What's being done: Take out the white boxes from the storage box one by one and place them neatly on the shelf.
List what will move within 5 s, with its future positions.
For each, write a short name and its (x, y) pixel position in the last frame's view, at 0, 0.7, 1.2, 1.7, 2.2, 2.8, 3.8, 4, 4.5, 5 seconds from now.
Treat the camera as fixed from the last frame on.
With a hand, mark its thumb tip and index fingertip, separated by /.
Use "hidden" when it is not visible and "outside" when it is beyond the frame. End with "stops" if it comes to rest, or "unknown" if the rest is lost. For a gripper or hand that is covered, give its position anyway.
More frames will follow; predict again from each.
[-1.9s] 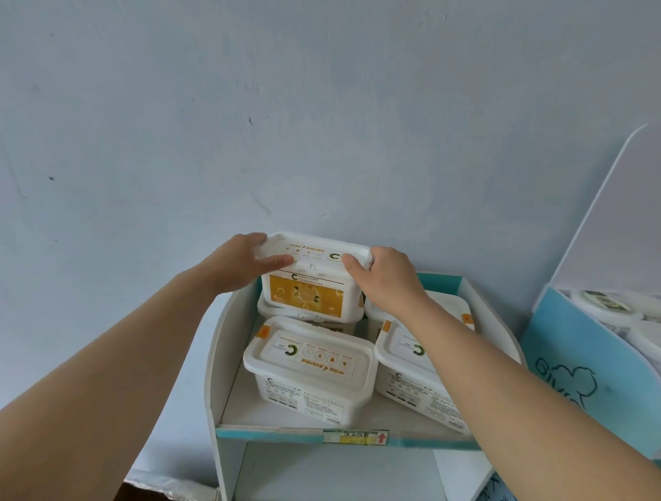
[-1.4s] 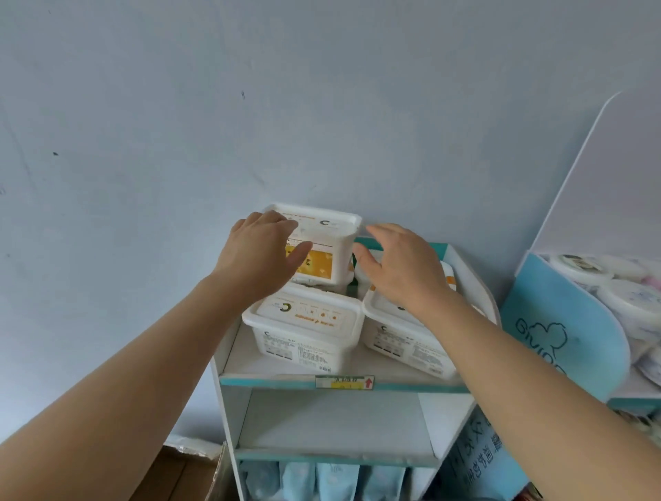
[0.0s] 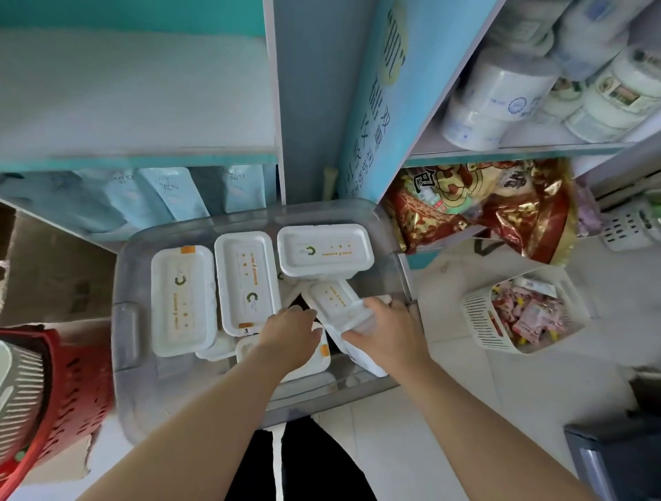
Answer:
white lidded box with orange label: (362, 335) (343, 311) (299, 226) hidden hidden outside outside stops
left hand: (318, 323)/(315, 315) (302, 280)/(297, 269) (164, 184)/(187, 171) unknown
right hand: (340, 334)/(361, 304) (361, 359)/(384, 305) (394, 325)/(411, 189) unknown

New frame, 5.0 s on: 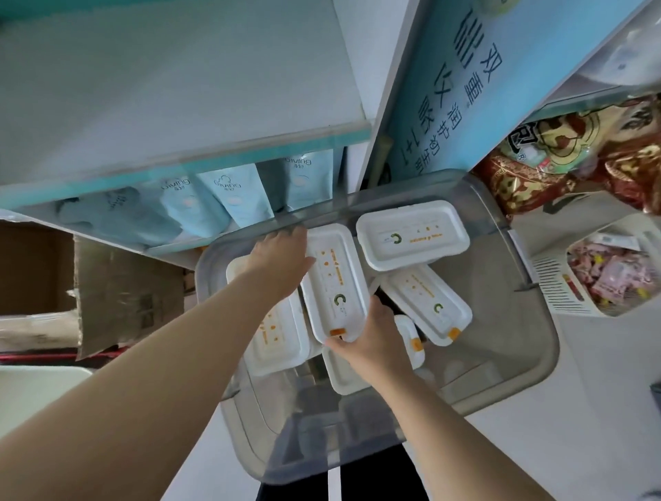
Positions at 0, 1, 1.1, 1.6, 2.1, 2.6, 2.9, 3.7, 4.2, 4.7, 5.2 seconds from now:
white lidded box with orange label: (335, 283) (357, 229) hidden hidden hidden hidden hidden hidden hidden hidden hidden
white lidded box with orange label: (412, 236) (412, 236) (412, 236) (412, 236) (412, 236) (412, 236) (412, 236) (412, 236) (414, 236) (401, 246) (449, 243)
right hand: (322, 339)/(361, 300) (480, 492)/(546, 88) unknown

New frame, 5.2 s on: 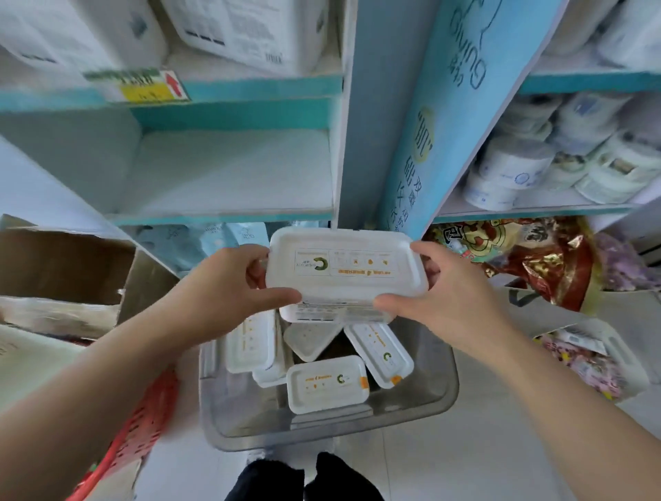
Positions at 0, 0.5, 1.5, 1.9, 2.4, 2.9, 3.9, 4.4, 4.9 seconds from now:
white lidded box with orange label: (345, 273) (226, 4) outside outside outside outside hidden hidden hidden
white lidded box with orange label: (251, 343) (251, 343) (251, 343) (251, 343) (251, 343) (251, 343) (249, 327) (253, 313) (174, 222)

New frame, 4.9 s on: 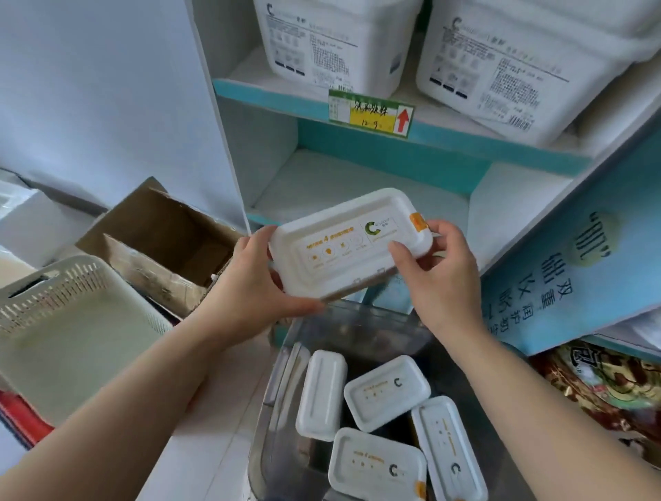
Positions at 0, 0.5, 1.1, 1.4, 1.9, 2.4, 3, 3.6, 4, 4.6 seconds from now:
white lidded box with orange label: (349, 246) (353, 186) (343, 165) (346, 153) (344, 147) (326, 140) stops
white lidded box with orange label: (386, 393) (386, 393) (386, 393) (386, 393) (386, 393) (386, 393) (385, 391) (387, 381) (395, 354) (414, 211)
left hand: (326, 307)/(288, 225) (321, 205)/(303, 156) (310, 166)/(299, 150) (310, 154)/(300, 132) (308, 157)/(294, 127) (341, 292)/(339, 253) (366, 415)/(354, 381) (375, 418)/(352, 360) (381, 401)/(366, 333) (384, 221)/(378, 191)
right hand: (392, 243)/(417, 224) (384, 193)/(401, 187) (359, 164)/(380, 165) (356, 166)/(380, 151) (362, 179)/(389, 160) (387, 301)/(397, 277) (408, 397)/(415, 377) (411, 386)/(421, 364) (428, 388)/(442, 335) (428, 238)/(461, 215)

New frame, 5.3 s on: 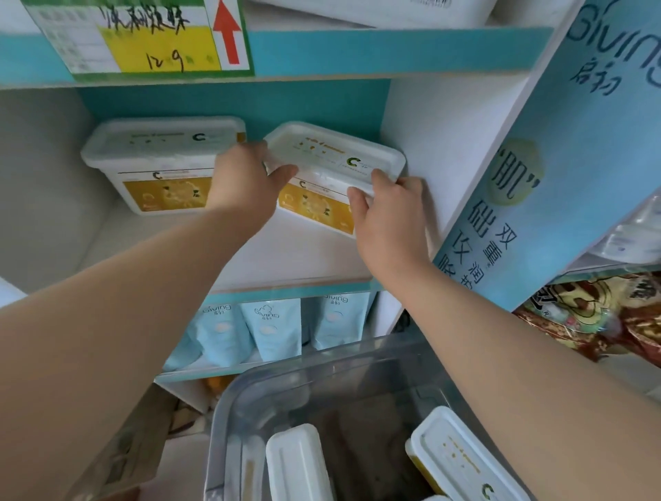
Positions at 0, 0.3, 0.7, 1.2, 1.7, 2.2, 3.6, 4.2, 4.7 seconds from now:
white lidded box with orange label: (328, 176) (326, 170) (333, 159) stops
white lidded box with orange label: (465, 458) (465, 458) (465, 458) (471, 475) (452, 461) (413, 425) (213, 212) (186, 216) (157, 215)
left hand: (292, 160)/(274, 160) (303, 181)/(277, 142) (346, 341)/(327, 320) (434, 443)/(427, 410) (411, 427)/(432, 392) (389, 445)/(375, 379) (113, 229)/(59, 180) (129, 231)/(77, 191) (272, 398)/(245, 342)
right hand: (355, 183)/(371, 169) (349, 197)/(366, 153) (397, 348)/(397, 316) (478, 500)/(481, 434) outside/(475, 428) (454, 465)/(452, 396) (221, 250)/(271, 178) (180, 245)/(227, 193) (321, 377)/(329, 296)

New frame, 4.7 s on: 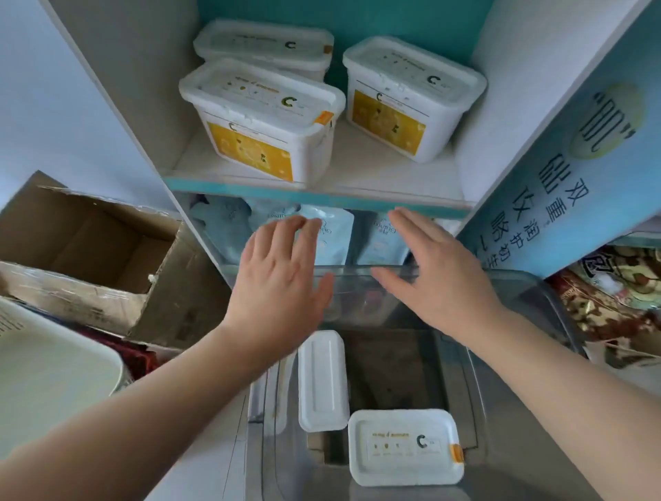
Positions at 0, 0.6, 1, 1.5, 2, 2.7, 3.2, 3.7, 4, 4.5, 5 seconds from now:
white lidded box with orange label: (405, 446) (405, 448) (404, 451) (428, 386) (390, 227) (380, 154) (384, 140) (389, 138) (386, 134) (386, 134) hidden
white lidded box with orange label: (323, 380) (323, 380) (323, 380) (323, 380) (323, 380) (323, 380) (323, 380) (323, 380) (323, 380) (333, 389) (350, 372)
left hand: (328, 272)/(310, 229) (361, 460)/(356, 400) (368, 468)/(357, 406) (409, 430)/(380, 339) (397, 311)/(343, 172) (393, 151)/(348, 114) (405, 123)/(366, 95) (389, 149)/(344, 136) (365, 275)/(344, 262) (347, 354)/(304, 324) (354, 350)/(321, 327)
right hand: (369, 268)/(388, 206) (442, 458)/(426, 385) (447, 473)/(435, 405) (484, 434)/(480, 343) (463, 284)/(504, 162) (436, 143)/(447, 134) (464, 131)/(457, 123) (440, 151)/(444, 140) (425, 267)/(434, 236) (374, 372)/(374, 353) (386, 379)/(393, 371)

